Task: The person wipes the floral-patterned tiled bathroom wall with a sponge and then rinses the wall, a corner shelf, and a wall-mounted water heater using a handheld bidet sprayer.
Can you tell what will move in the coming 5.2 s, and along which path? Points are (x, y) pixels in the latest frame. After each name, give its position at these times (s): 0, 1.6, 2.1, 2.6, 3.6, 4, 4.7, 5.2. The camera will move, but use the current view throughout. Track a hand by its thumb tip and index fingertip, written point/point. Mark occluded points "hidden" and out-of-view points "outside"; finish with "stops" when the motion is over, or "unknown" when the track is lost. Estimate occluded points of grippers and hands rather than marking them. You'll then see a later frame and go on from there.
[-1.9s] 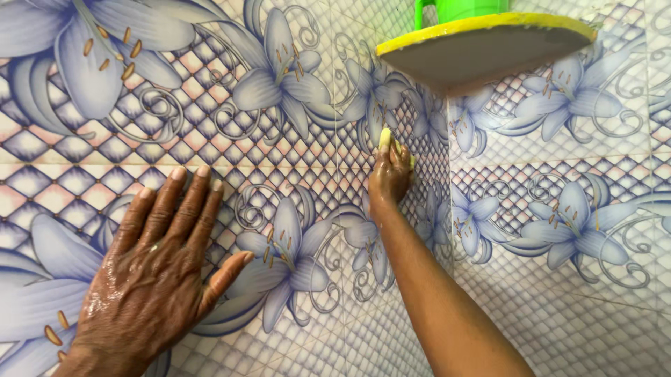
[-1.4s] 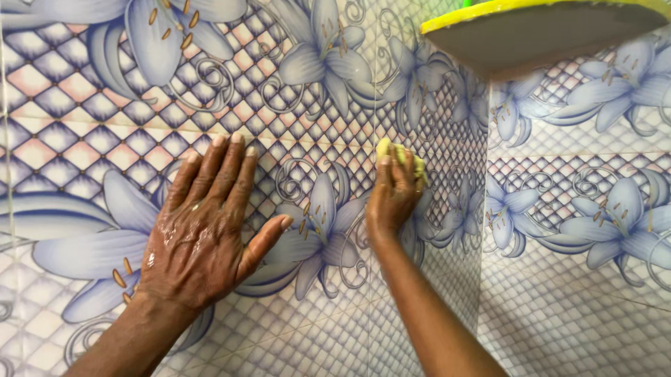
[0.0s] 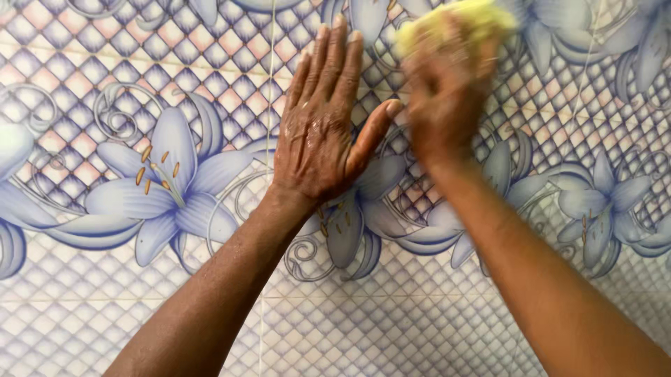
yellow sponge cloth: (456, 25) (318, 28) (329, 20) (369, 140) (513, 138) (443, 239) (596, 105) (500, 143)
left hand: (392, 107)/(353, 35) outside unknown
right hand: (411, 63)/(414, 48) (320, 114)/(303, 99) (337, 69)/(315, 45) (374, 191)/(355, 180) (495, 174)/(486, 148) (447, 277)/(430, 264) (529, 108)/(564, 80) (469, 191)/(476, 165)

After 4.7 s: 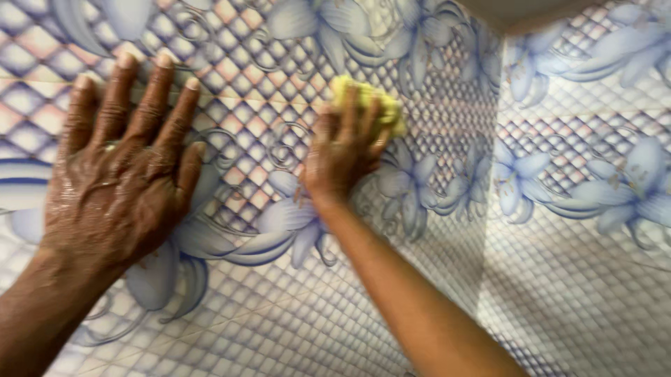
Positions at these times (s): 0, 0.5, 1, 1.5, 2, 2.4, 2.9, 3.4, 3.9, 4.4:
yellow sponge cloth: (368, 106) (301, 145) (298, 155) (321, 216) (297, 232) (306, 225) (370, 143) (403, 113) (451, 127) (410, 136)
left hand: (200, 150)/(190, 79) (234, 167)/(238, 111) (236, 160)/(245, 104) (238, 165)/(244, 109) (261, 192)/(271, 132) (254, 216)/(269, 159) (284, 175)/(290, 117) (325, 155)/(334, 91) (350, 149)/(356, 97) (346, 157)/(353, 112)
right hand: (320, 110)/(343, 84) (283, 196)/(284, 168) (280, 216)/(280, 185) (325, 249)/(329, 213) (307, 258)/(298, 232) (306, 265)/(301, 237) (366, 167)/(364, 142) (390, 130)/(402, 101) (422, 137)/(432, 119) (391, 164)/(396, 142)

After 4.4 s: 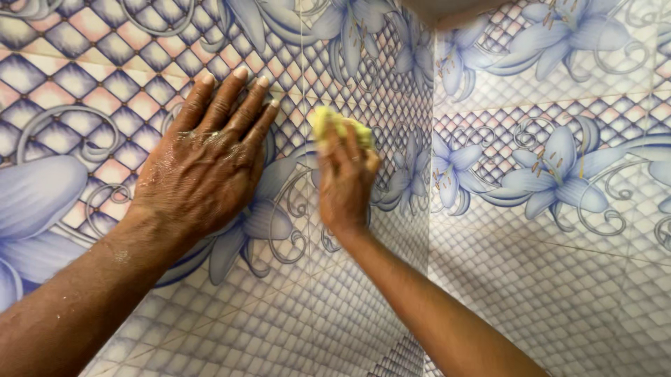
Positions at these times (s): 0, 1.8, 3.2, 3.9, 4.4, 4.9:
yellow sponge cloth: (341, 128) (377, 41) hidden hidden hidden (412, 121)
right hand: (322, 158)/(327, 134) (370, 35)/(362, 55) (418, 39)/(425, 42) (411, 71)/(415, 61) (429, 86)/(423, 90) (418, 102)/(423, 106)

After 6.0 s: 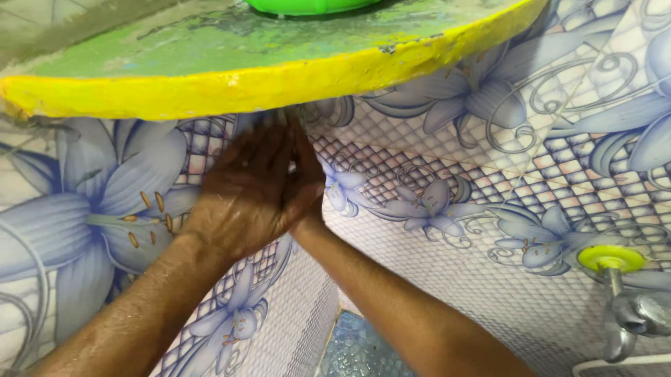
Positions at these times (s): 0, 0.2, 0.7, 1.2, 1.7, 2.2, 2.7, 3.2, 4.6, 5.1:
yellow sponge cloth: (298, 175) (300, 175) (274, 180) (238, 188) (188, 199) (203, 258) (180, 316) (143, 371) outside hidden
left hand: (311, 187)/(282, 136) (250, 167)/(229, 112) (193, 176)/(167, 137) (157, 244)/(135, 165) outside/(90, 368) outside outside outside outside unknown
right hand: (294, 160)/(295, 135) (291, 188)/(307, 158) (181, 193)/(188, 161) (203, 170)/(209, 138) (208, 227)/(209, 189) (197, 304)/(210, 274) (169, 351)/(181, 313) outside/(160, 368) outside unknown

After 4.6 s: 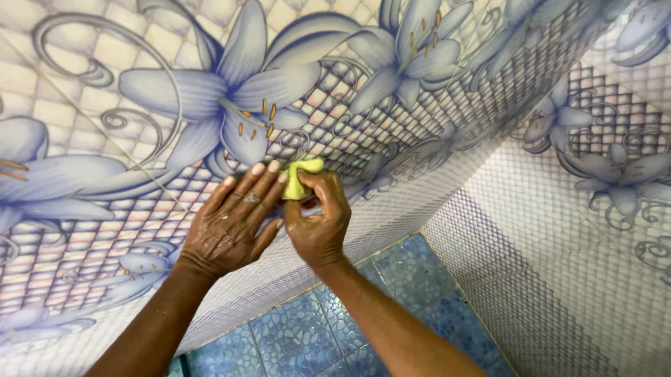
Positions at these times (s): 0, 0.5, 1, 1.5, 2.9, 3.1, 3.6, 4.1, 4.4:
yellow sponge cloth: (302, 178) (244, 182) (120, 247) (91, 258) hidden outside outside outside outside
left hand: (283, 221)/(280, 173) (191, 246)/(124, 241) (132, 264)/(115, 259) (143, 245)/(88, 263) (142, 269)/(113, 252) (35, 278)/outside (30, 299)/outside outside outside
right hand: (300, 189)/(307, 171) (256, 202)/(230, 187) (170, 277)/(109, 279) (134, 258)/(92, 258) (127, 307)/(54, 282) (135, 302)/(64, 281) (78, 313)/(10, 294) outside outside

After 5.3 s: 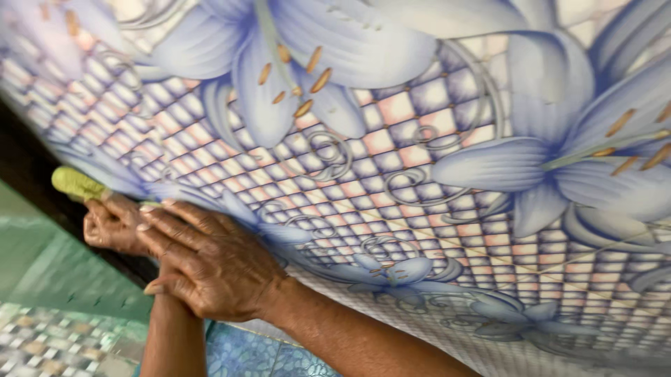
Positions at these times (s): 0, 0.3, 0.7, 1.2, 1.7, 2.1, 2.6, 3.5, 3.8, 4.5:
yellow sponge cloth: (79, 184) (69, 188) (159, 220) (186, 214) (151, 201) (251, 210) (293, 190) (636, 303) outside outside
left hand: (107, 211)/(93, 219) (107, 206)/(103, 214) (134, 211)/(138, 216) (171, 215)/(154, 212) (168, 213)/(146, 204) (250, 220)/(218, 208) (316, 210)/(279, 188) (617, 337)/(638, 309) outside outside
right hand: (148, 292)/(144, 230) (158, 289)/(152, 228) (184, 283)/(176, 238) (219, 284)/(207, 241) (234, 261)/(219, 226) (297, 256)/(277, 218) (373, 263)/(359, 212) (615, 332)/(632, 321) (665, 336)/(664, 333) outside

